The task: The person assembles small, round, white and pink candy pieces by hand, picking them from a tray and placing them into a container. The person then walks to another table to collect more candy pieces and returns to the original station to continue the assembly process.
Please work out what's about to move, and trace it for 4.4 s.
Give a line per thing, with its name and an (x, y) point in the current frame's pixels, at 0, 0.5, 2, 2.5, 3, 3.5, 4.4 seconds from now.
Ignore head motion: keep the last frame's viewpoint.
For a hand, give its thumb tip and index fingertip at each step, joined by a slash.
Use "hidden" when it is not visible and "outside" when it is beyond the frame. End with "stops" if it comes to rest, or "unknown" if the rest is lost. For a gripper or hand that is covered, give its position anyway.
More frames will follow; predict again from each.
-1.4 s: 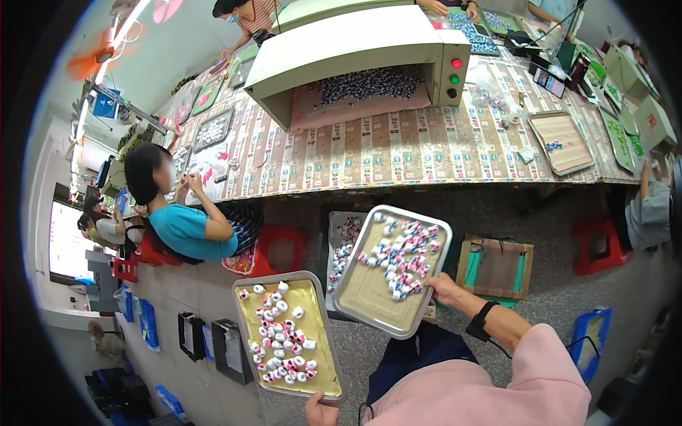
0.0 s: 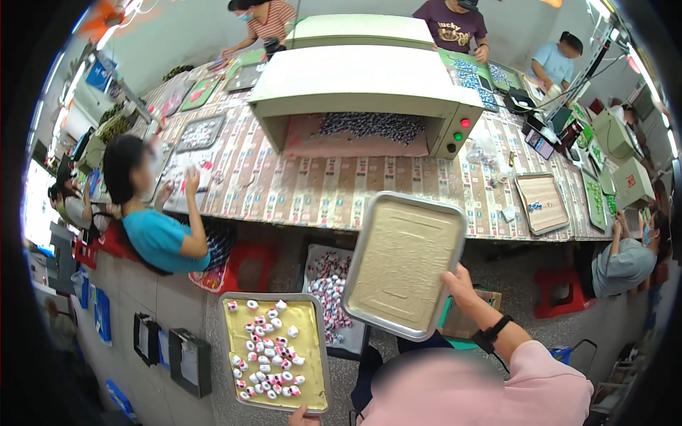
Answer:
yellow-lined metal tray of white and pink pieces: hidden (347, 282) (357, 203) (348, 204) stops
beige-lined metal tray: (404, 265) (434, 217) (439, 199) (445, 198) stops
right hand: (442, 276)/(437, 264) (451, 245)/(451, 240) (477, 239)/(473, 230) (499, 273)/(496, 270) (496, 304)/(498, 305) (493, 323)/(488, 325) (526, 245)/(521, 244)

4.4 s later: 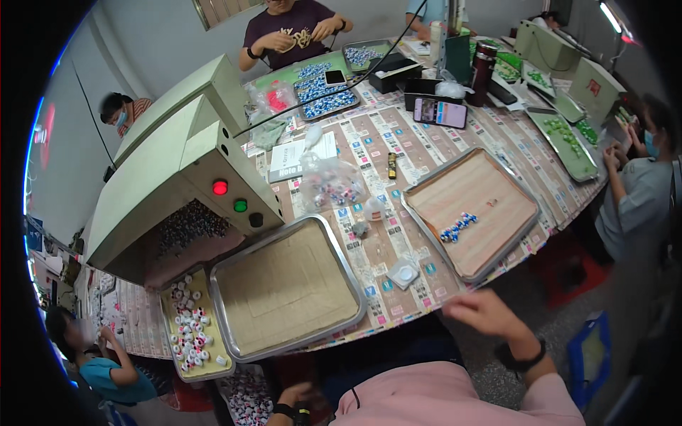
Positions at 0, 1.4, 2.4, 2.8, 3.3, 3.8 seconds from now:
small white squeeze bottle: (373, 210) (440, 285) (433, 279) (439, 262) (384, 198) (377, 199)
left hand: (310, 384)/(315, 384) (360, 373)/(359, 352) (378, 383)/(377, 363) (372, 387)/(372, 365) (291, 349)/(287, 328) (329, 346)/(326, 333)
right hand: (451, 309)/(446, 303) (434, 294)/(439, 272) (440, 286)/(436, 269) (433, 270)/(436, 247) (383, 207)/(387, 190) (430, 226)/(427, 206)

